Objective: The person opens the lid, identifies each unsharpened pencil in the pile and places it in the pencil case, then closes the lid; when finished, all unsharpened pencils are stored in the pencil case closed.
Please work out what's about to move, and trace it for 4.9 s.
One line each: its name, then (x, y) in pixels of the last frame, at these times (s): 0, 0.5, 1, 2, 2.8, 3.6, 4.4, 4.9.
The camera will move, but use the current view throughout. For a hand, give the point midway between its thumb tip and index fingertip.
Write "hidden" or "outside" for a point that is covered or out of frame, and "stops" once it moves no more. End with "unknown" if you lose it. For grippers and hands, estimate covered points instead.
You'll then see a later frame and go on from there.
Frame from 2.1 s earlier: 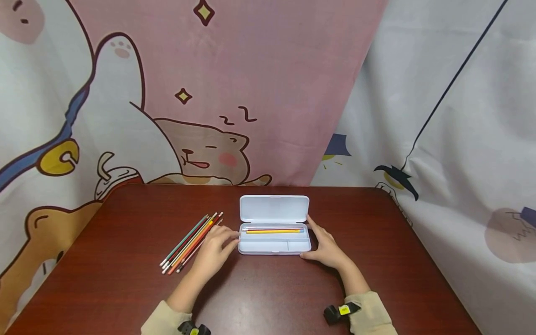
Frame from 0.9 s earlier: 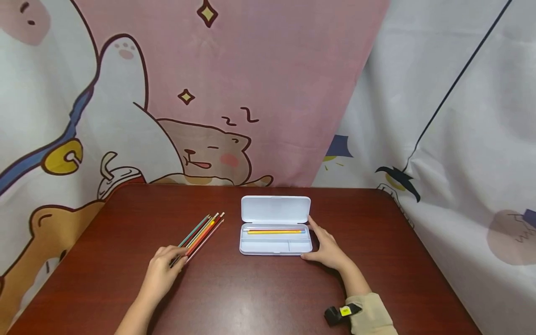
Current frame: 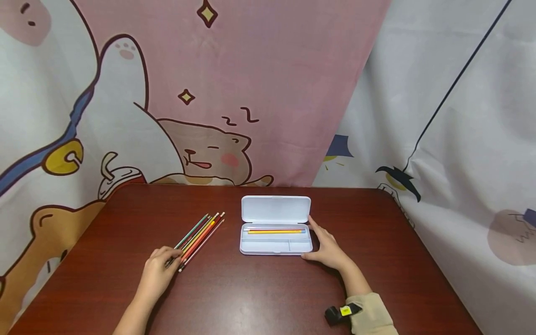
orange pencil with yellow eraser: (194, 245) (194, 245) (194, 246) (206, 239) (242, 234) (270, 229) (277, 230) (277, 231)
left hand: (186, 257) (189, 259) (187, 260) (197, 251) (233, 240) (259, 231) (270, 233) (270, 232)

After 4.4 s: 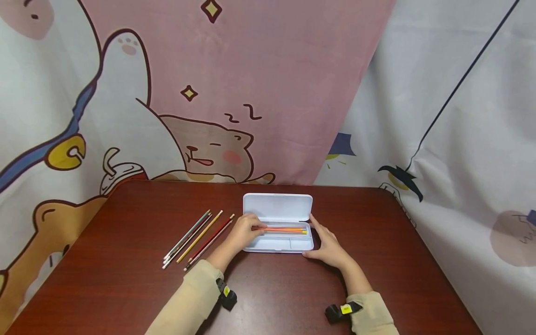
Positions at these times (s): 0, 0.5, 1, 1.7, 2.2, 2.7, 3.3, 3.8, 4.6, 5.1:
yellow striped pencil with white eraser: (200, 236) (200, 236) (200, 236) (200, 236) (200, 236) (200, 236) (201, 236) (204, 237) (218, 232) (239, 228)
left hand: (272, 231) (271, 230) (268, 231) (236, 236) (208, 240) (194, 248) (195, 250) (195, 250) (204, 245) (222, 240)

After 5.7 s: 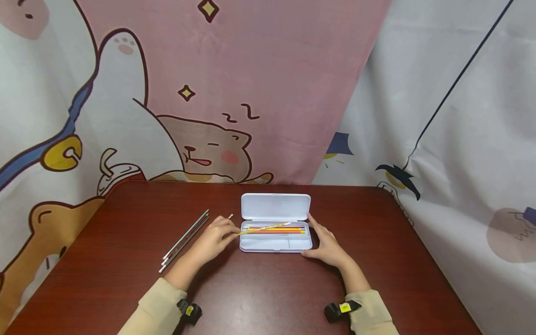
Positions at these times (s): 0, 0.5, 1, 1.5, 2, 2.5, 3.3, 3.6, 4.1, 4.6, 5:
yellow striped pencil with white eraser: (261, 229) (274, 228) (281, 229) (280, 231) (277, 234) stops
left hand: (244, 234) (260, 231) (266, 231) (266, 232) (265, 233) (264, 230) (243, 237) (222, 240) (194, 247) (188, 250) (189, 251)

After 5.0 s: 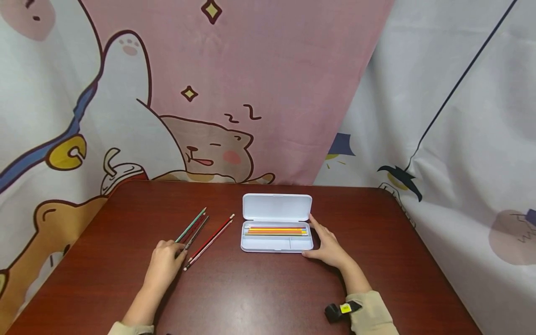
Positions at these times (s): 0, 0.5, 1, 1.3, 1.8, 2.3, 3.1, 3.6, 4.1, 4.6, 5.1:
dark green pencil: (189, 242) (192, 242) (197, 235) (212, 229) (246, 222) (269, 222) (279, 228) stops
left hand: (190, 250) (190, 251) (194, 244) (208, 238) (239, 232) (260, 228) (273, 230) (275, 232) (275, 229) (272, 202) (267, 202)

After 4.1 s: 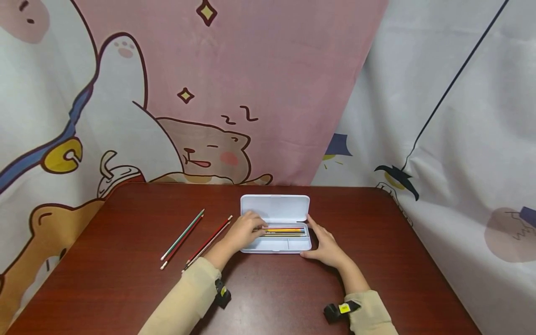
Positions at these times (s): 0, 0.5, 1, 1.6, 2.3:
white hinged pencil case: (275, 224) (275, 224) (275, 225) (275, 230) (275, 235)
left hand: (273, 230) (269, 203) (264, 203) (262, 217) (264, 247)

